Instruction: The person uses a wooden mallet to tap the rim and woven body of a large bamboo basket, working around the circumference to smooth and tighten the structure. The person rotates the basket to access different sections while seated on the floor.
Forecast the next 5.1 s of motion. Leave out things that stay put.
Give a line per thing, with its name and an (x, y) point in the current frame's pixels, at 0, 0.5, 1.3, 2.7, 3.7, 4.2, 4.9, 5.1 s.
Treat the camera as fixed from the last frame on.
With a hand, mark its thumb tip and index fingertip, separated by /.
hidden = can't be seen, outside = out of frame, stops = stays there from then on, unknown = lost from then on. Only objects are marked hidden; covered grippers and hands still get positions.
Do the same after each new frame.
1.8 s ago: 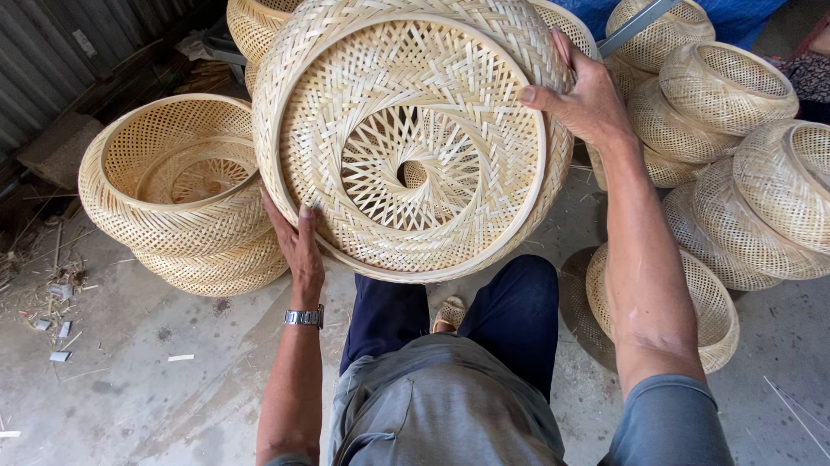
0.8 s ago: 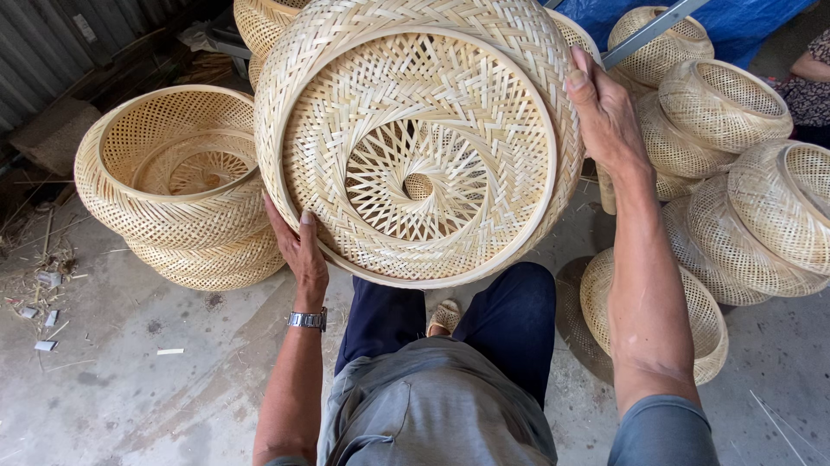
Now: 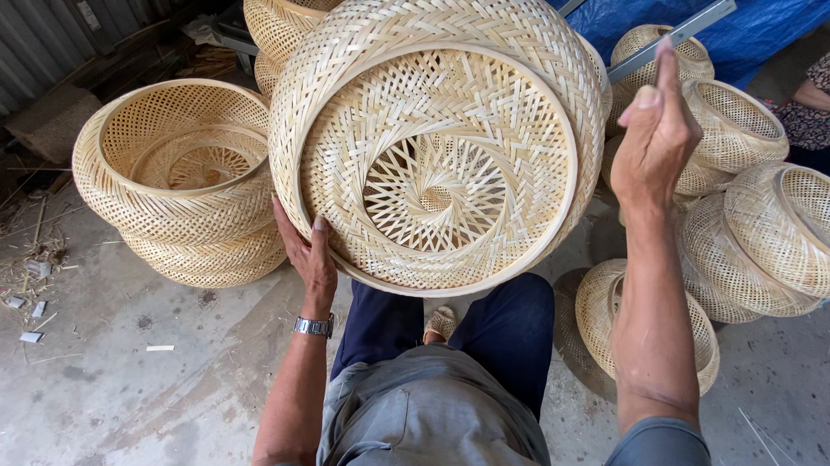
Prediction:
knife with wooden handle: (601, 186) (581, 172) (501, 159) (485, 192) (498, 197) (500, 212) (495, 204) (491, 203)
left hand: (321, 220)/(274, 198) (321, 223)/(273, 200) (325, 225)/(275, 202) (329, 226)/(279, 202) stops
right hand: (653, 92)/(667, 48) (505, 149)/(510, 101) (444, 139)/(432, 75) (429, 137)/(431, 75) (457, 137)/(446, 100) (452, 128)/(456, 157) (454, 116)/(446, 142) (454, 116)/(450, 142)

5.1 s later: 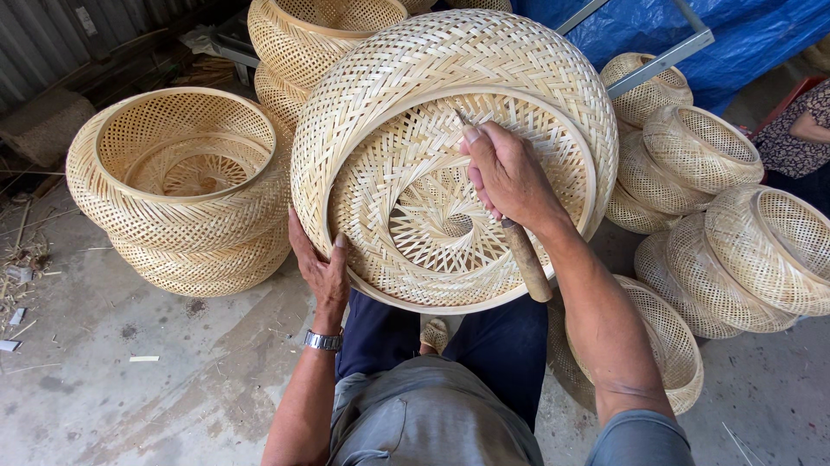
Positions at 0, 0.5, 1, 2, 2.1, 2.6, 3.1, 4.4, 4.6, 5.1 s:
knife with wooden handle: (503, 216) (501, 222) (524, 265) (462, 291) (454, 278) (434, 250) (429, 251) (438, 244) stops
left hand: (342, 238)/(290, 210) (342, 236)/(290, 209) (336, 231)/(285, 204) (332, 221)/(283, 198) stops
right hand: (471, 132)/(464, 157) (474, 142)/(461, 165) (535, 202)/(498, 200) (419, 275)/(419, 235) (396, 273)/(389, 225) (372, 262)/(347, 217) (371, 248)/(345, 223) (373, 247)/(345, 201) (373, 248)/(345, 206) (370, 248)/(343, 209)

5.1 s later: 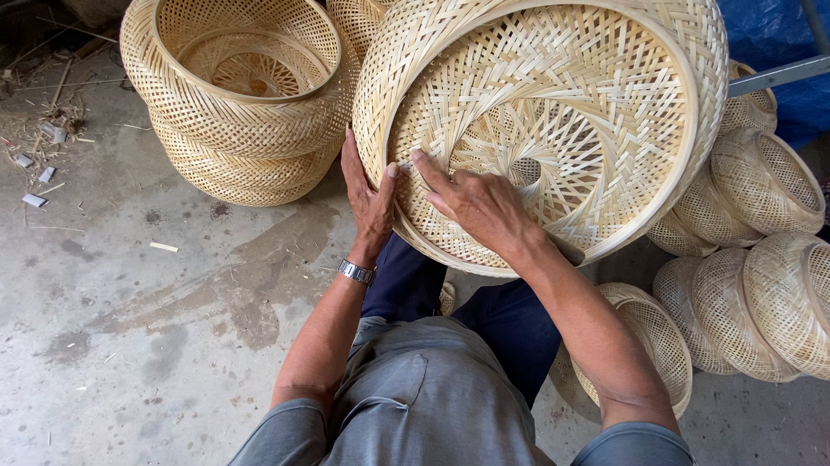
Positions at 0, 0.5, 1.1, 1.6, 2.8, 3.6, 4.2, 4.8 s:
knife with wooden handle: (498, 217) (500, 215) (496, 215) (501, 215) (494, 241) (553, 189) (679, 270) (568, 342)
right hand: (429, 203)/(416, 154) (430, 199)/(414, 153) (443, 186)/(409, 161) (433, 188)/(423, 151) (436, 224)/(424, 194) (498, 158)/(495, 116) (787, 222)/(773, 203) (609, 287)/(587, 268)

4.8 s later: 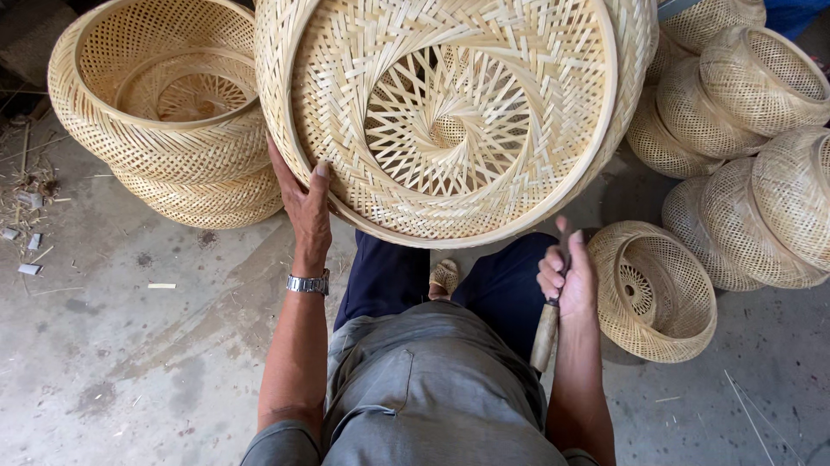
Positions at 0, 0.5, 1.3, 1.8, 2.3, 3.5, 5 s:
knife with wooden handle: (552, 300) (502, 249) (490, 234) (531, 262) (493, 229) (498, 227) (415, 230)
left hand: (324, 166)/(272, 133) (330, 165)/(269, 136) (330, 166)/(271, 136) (328, 166)/(269, 139) (331, 166)/(267, 138) (332, 167)/(268, 139) (340, 171)/(271, 142)
right hand: (584, 235)/(559, 221) (451, 220)/(460, 173) (435, 203)/(426, 167) (508, 203)/(541, 142) (439, 207)/(451, 147) (475, 178)/(469, 145) (371, 213)/(365, 156)

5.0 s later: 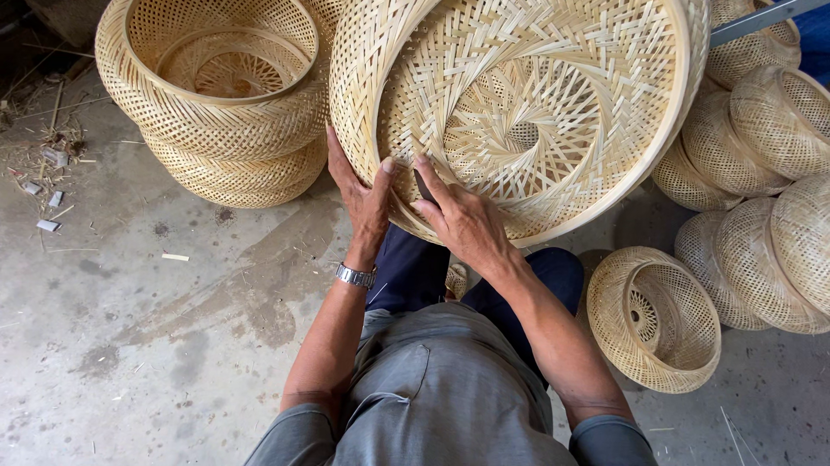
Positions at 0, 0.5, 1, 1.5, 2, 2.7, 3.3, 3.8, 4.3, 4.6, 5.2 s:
knife with wooden handle: (460, 230) (461, 228) (475, 271) (457, 230) (455, 224) (477, 242) (463, 230) (459, 224) (475, 230) (508, 196) (502, 195)
right hand: (417, 209)/(423, 153) (417, 196)/(420, 157) (419, 255)/(410, 211) (416, 208)/(425, 155) (414, 200)/(418, 158) (430, 223)/(437, 173) (416, 204)/(418, 154) (416, 191)/(420, 154) (425, 211)/(423, 160) (432, 189)/(419, 132) (429, 178)/(405, 149)

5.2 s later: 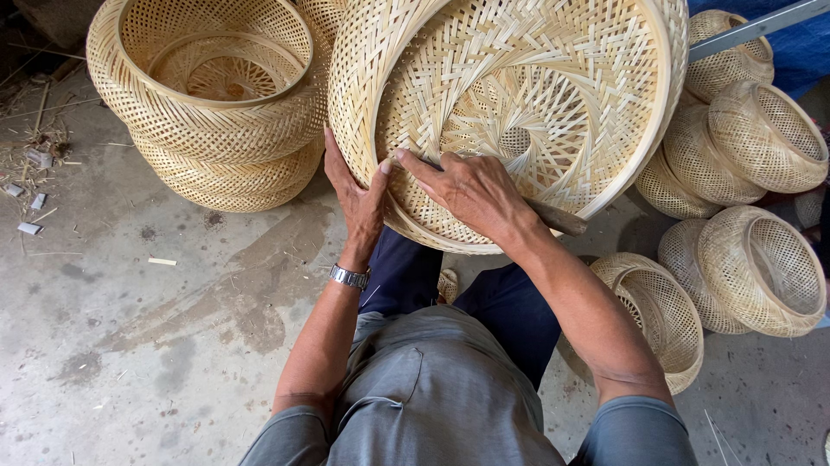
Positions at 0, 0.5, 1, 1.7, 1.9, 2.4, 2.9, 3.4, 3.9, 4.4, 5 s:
knife with wooden handle: (497, 197) (485, 188) (487, 218) (477, 229) (477, 220) (479, 215) (465, 212) (508, 215) (469, 256) (458, 245) (449, 237)
right hand: (425, 179)/(402, 150) (431, 155)/(419, 118) (429, 201)/(424, 150) (412, 214)/(410, 152) (418, 202)/(419, 140) (418, 199)/(407, 151) (421, 178)/(412, 144) (473, 179)/(464, 158) (426, 237)/(432, 188) (417, 219)/(421, 170) (413, 211)/(415, 173)

